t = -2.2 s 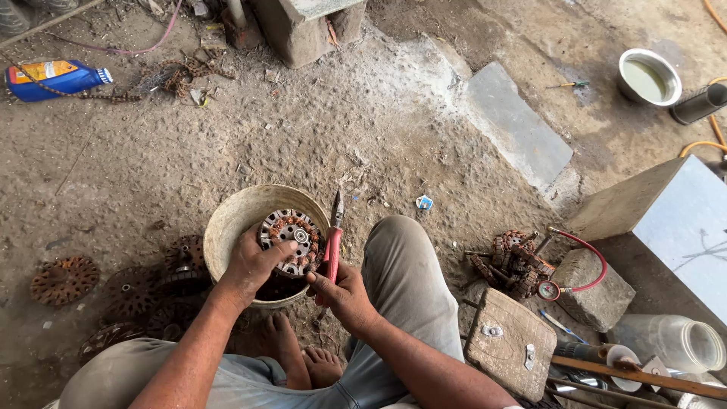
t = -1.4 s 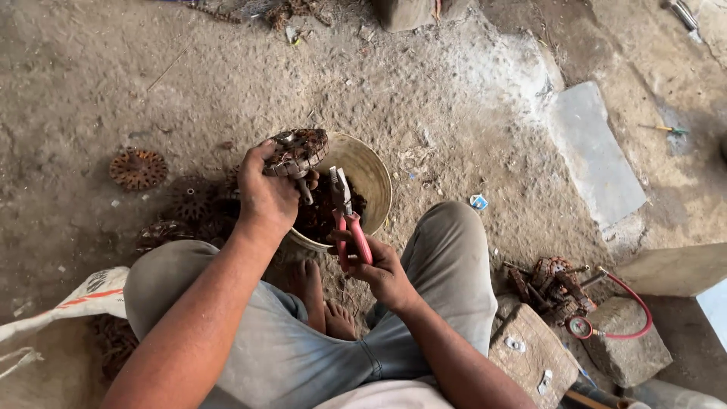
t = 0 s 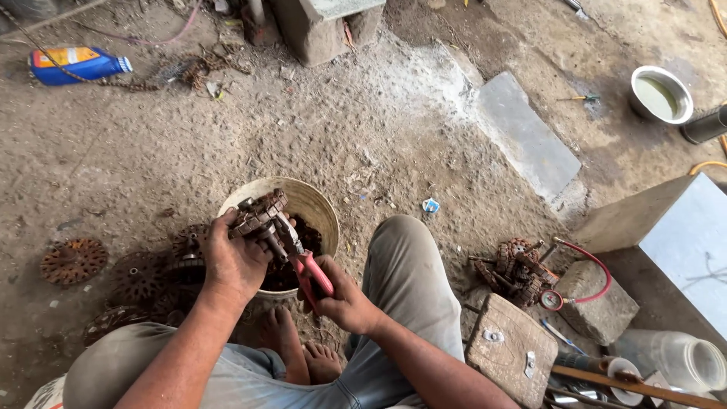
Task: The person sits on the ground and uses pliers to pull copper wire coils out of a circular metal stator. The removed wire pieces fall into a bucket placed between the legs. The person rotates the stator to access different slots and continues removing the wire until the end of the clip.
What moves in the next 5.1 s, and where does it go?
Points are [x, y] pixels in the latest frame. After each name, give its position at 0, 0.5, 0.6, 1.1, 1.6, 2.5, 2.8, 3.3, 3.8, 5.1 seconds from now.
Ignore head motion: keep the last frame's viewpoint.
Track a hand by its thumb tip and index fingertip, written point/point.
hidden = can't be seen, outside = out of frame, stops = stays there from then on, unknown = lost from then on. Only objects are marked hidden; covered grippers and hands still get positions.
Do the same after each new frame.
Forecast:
circular metal stator with copper coils: [261, 215] [255, 213] [247, 213] [230, 205] [212, 201] [239, 214] [244, 217] [243, 210] [241, 209] [237, 216]
red-handled pliers: [302, 258] [298, 263] [299, 262] [288, 274] [285, 274] [294, 255] [301, 252] [306, 261] [303, 251] [302, 259]
left hand: [231, 208]/[256, 208] [229, 208]/[243, 201] [230, 205]/[232, 199] [189, 201]/[202, 192] [168, 205]/[194, 196] [195, 209]/[224, 199] [202, 211]/[233, 202] [213, 206]/[230, 201] [217, 196]/[224, 199] [199, 209]/[221, 204]
right hand: [319, 307]/[304, 271] [310, 302]/[313, 283] [315, 295]/[319, 276] [304, 329]/[287, 301] [299, 343]/[268, 319] [310, 310]/[285, 269] [317, 299]/[302, 269] [304, 301]/[306, 286] [310, 272]/[321, 259] [310, 303]/[295, 266]

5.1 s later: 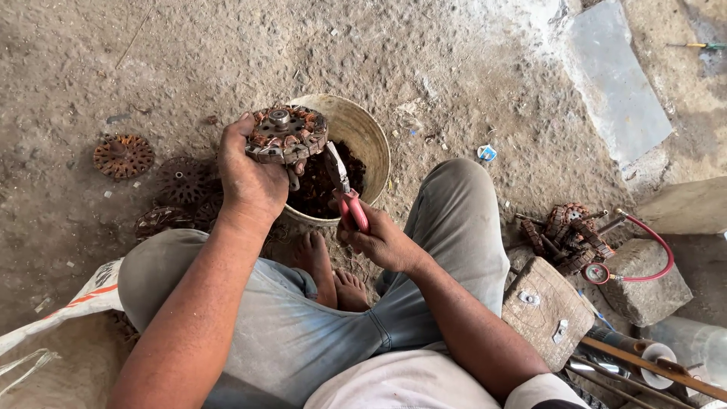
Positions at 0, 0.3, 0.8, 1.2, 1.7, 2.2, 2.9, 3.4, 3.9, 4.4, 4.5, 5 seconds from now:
circular metal stator with copper coils: [285, 133] [291, 135] [286, 127] [268, 125] [275, 122] [317, 146] [293, 123] [270, 132] [270, 132] [270, 128] [268, 126] [253, 121]
red-handled pliers: [345, 191] [342, 192] [345, 180] [344, 178] [340, 189] [356, 193] [364, 180] [344, 191] [343, 206] [342, 186] [344, 192] [336, 190]
left hand: [246, 120]/[269, 117] [254, 121]/[275, 119] [299, 118]/[282, 119] [225, 112]/[244, 108] [242, 124]/[262, 108] [307, 141]/[309, 133] [255, 100]/[275, 94] [239, 121]/[258, 110] [237, 115]/[255, 111] [230, 113]/[248, 105] [226, 110]/[247, 107] [202, 111]/[274, 102]
right hand: [348, 237]/[337, 197] [345, 238]/[338, 207] [348, 194]/[362, 175] [345, 210]/[347, 195] [363, 232]/[319, 224] [338, 224]/[332, 229] [356, 224]/[348, 219] [350, 239]/[349, 235] [351, 240]/[326, 228] [356, 238]/[328, 204] [355, 239]/[331, 199] [347, 241]/[330, 202]

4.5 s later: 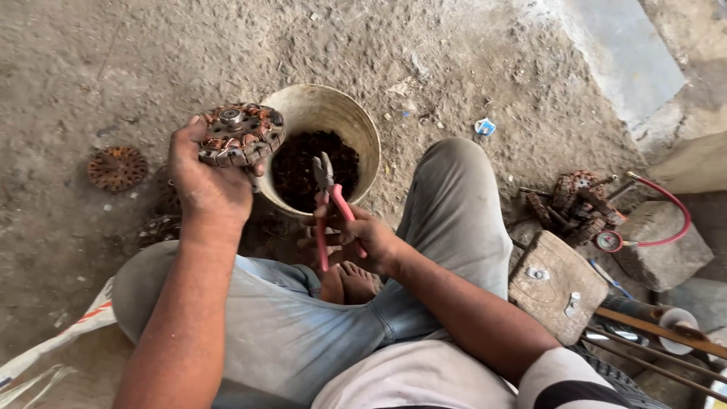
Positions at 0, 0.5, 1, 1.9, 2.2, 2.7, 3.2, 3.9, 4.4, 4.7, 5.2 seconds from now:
circular metal stator with copper coils: [239, 134] [220, 132] [246, 139] [254, 145] [276, 148] [248, 147] [212, 134] [221, 128] [243, 134] [254, 138] [253, 131]
red-handled pliers: [329, 193] [322, 191] [318, 196] [329, 201] [325, 190] [302, 229] [300, 230] [307, 214] [305, 199] [305, 197] [300, 196]
left hand: [192, 123]/[214, 117] [164, 127]/[239, 109] [195, 128]/[267, 125] [210, 131]/[260, 120] [298, 147]/[274, 141] [190, 146]/[229, 116] [152, 130]/[204, 114] [172, 121]/[224, 112] [211, 124]/[236, 125] [234, 125]/[247, 132] [227, 122]/[248, 127]
right hand: [344, 240]/[318, 201] [337, 243]/[317, 204] [337, 250]/[309, 206] [330, 239]/[335, 228] [343, 209]/[352, 194] [316, 283]/[301, 275] [318, 286]/[300, 275] [330, 276]/[297, 242] [328, 250]/[310, 216] [325, 248]/[313, 220] [310, 245]/[301, 233]

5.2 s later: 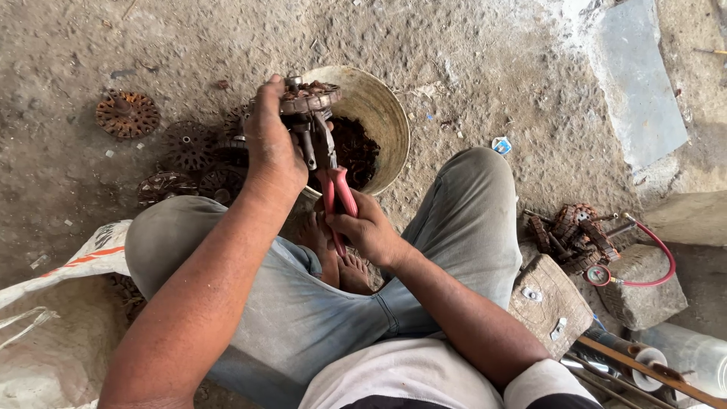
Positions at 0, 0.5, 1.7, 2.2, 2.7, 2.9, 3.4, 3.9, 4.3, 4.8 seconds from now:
circular metal stator with copper coils: [301, 99] [308, 98] [233, 65] [205, 78] [243, 72] [257, 70] [297, 81] [313, 86] [315, 77] [251, 66]
red-handled pliers: [331, 173] [340, 186] [401, 293] [323, 233] [341, 224] [345, 202] [344, 135] [351, 157] [355, 155] [349, 213]
left hand: [280, 84]/[295, 94] [271, 79]/[296, 92] [191, 43]/[228, 76] [151, 72]/[192, 81] [197, 59]/[244, 64] [210, 63]/[259, 66] [262, 67]/[283, 78] [274, 68]/[292, 65] [265, 70]/[298, 70] [203, 68]/[247, 56]
right hand: [332, 223]/[325, 210] [340, 241]/[329, 228] [415, 300]/[389, 323] [348, 273]/[339, 264] [367, 249]/[364, 239] [367, 240]/[353, 218] [347, 170]/[352, 151] [360, 187]/[357, 193] [387, 187]/[368, 197] [357, 249]/[357, 246]

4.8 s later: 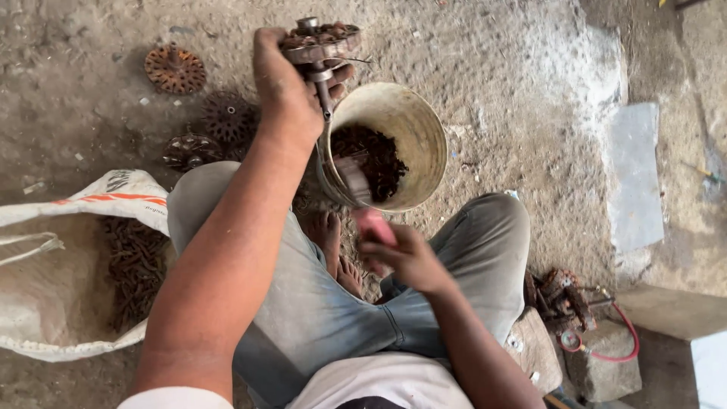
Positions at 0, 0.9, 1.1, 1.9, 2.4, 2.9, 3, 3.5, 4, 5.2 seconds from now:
circular metal stator with copper coils: [318, 44] [326, 50] [296, 47] [346, 62] [349, 62] [228, 15] [257, 14] [312, 41] [313, 39] [363, 74]
red-handled pliers: [363, 211] [348, 183] [328, 224] [374, 139] [371, 147] [334, 245] [332, 232] [354, 198] [336, 218] [378, 167]
left hand: [274, 30]/[316, 33] [279, 25]/[315, 33] [243, 19]/[299, 32] [310, 41]/[325, 48] [307, 45]/[332, 46] outside [201, 7]/outside [264, 24]/[320, 23] [261, 17]/[319, 28] [339, 56]/[348, 61]
right hand: [364, 247]/[362, 245] [349, 222]/[342, 212] [339, 253]/[337, 242] [373, 179]/[375, 160] [385, 180]/[374, 194] [345, 274]/[352, 272] [341, 264]/[349, 260] [361, 239]/[352, 224] [347, 252]/[341, 237] [365, 204]/[363, 198]

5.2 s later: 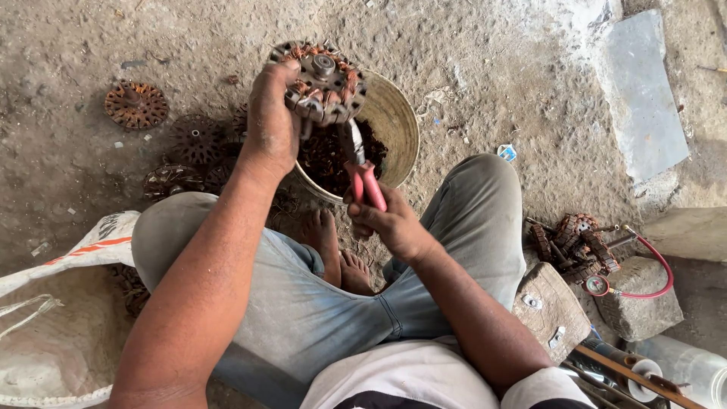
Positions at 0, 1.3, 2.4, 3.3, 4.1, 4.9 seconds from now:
circular metal stator with copper coils: [319, 82] [313, 85] [294, 100] [283, 78] [308, 77] [340, 100]
red-handled pliers: [359, 168] [364, 165] [353, 185] [361, 188] [356, 182] [364, 178]
left hand: [289, 72]/[303, 72] [270, 64]/[319, 74] [245, 71]/[277, 77] [232, 56]/[274, 63] [271, 66]/[308, 75] [323, 93]/[321, 89]
right hand: [352, 208]/[351, 201] [378, 206]/[344, 183] [348, 220]/[345, 222] [374, 240]/[340, 214] [358, 219]/[354, 221] [365, 215]/[360, 197]

